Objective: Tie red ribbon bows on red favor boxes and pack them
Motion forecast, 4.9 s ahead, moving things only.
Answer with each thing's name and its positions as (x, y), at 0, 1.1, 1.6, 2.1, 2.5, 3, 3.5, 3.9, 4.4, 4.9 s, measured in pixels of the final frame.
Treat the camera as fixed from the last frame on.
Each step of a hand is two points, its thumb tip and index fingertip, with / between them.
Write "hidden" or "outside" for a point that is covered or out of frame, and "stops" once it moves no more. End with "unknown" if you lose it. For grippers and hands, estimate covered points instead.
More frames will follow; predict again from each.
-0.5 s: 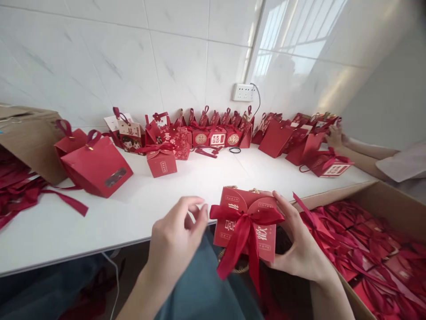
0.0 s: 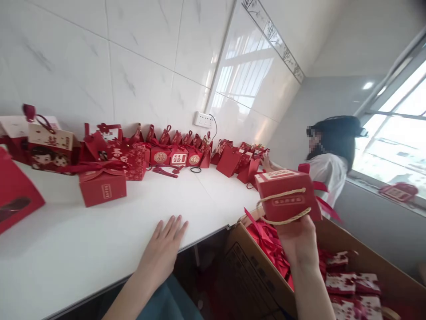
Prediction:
red favor box with bow and gold rope handles: (288, 196) (312, 223) (275, 230) hidden hidden hidden hidden hidden hidden hidden
red petal-top favor box with red ribbon: (102, 183) (102, 183) (102, 183) (102, 183) (102, 183) (102, 183) (132, 200) (135, 205) (127, 207) (128, 205)
left hand: (168, 251)/(188, 224) (167, 242)/(189, 223) (167, 242)/(189, 223) (174, 255)/(190, 226) (192, 267)/(184, 224) (56, 183)/(65, 178) (111, 178)/(122, 183) (119, 186)/(116, 194) (106, 182)/(99, 192) (112, 185)/(100, 199)
right hand: (300, 208)/(294, 193) (313, 233)/(342, 219) (273, 239)/(279, 227) unknown

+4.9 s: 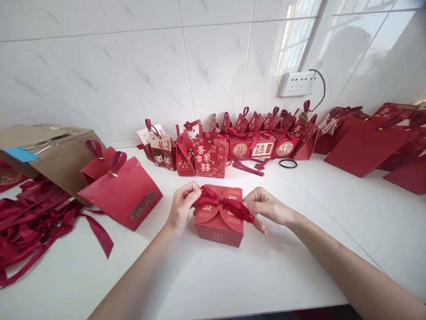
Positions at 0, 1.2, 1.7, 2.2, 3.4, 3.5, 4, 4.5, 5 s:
red petal-top favor box with red ribbon: (220, 217) (227, 216) (218, 215) (236, 206) (233, 213) (233, 221) (234, 212) (240, 213) (234, 216)
left hand: (202, 189)/(193, 202) (190, 194)/(180, 202) unknown
right hand: (241, 203)/(257, 221) (263, 182)/(274, 192) (277, 163)/(286, 177) (285, 156)/(277, 155) (289, 163)/(280, 152) (273, 152)/(260, 140) (236, 101)/(250, 137) (265, 172)/(273, 198) (243, 195)/(241, 200)

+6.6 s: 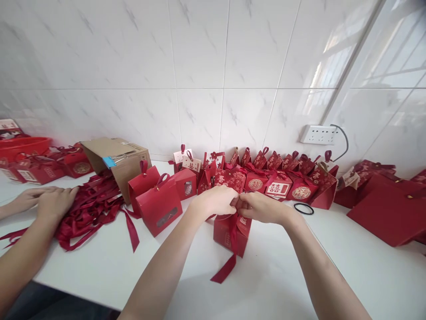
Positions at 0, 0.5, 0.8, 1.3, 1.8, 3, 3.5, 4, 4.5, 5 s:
red petal-top favor box with red ribbon: (232, 231) (228, 230) (228, 231) (229, 231) (228, 231) (228, 236) (222, 233) (226, 234) (225, 228) (226, 230)
left hand: (228, 210)/(228, 211) (223, 207)/(224, 209) (222, 210)/(224, 210) (223, 210)/(223, 211) (224, 211)/(221, 209) (229, 216)/(222, 212) (233, 219)/(222, 213) (230, 210)/(224, 209) (227, 189)/(226, 193) (233, 196)/(233, 194)

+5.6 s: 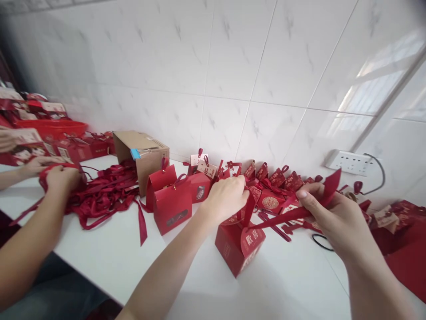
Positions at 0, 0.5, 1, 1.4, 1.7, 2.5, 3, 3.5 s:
left hand: (242, 189)/(241, 191) (225, 179)/(221, 192) (232, 177)/(229, 188) (233, 192)/(225, 197) (236, 188)/(226, 195) (252, 177)/(240, 188) (238, 175)/(242, 162) (244, 169)/(241, 148)

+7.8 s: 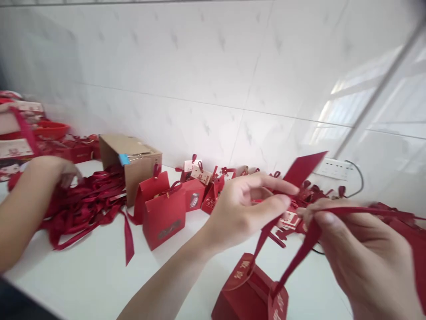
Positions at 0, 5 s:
red petal-top favor box with red ribbon: (252, 295) (248, 309)
left hand: (291, 199)/(301, 197) (209, 247)/(204, 252)

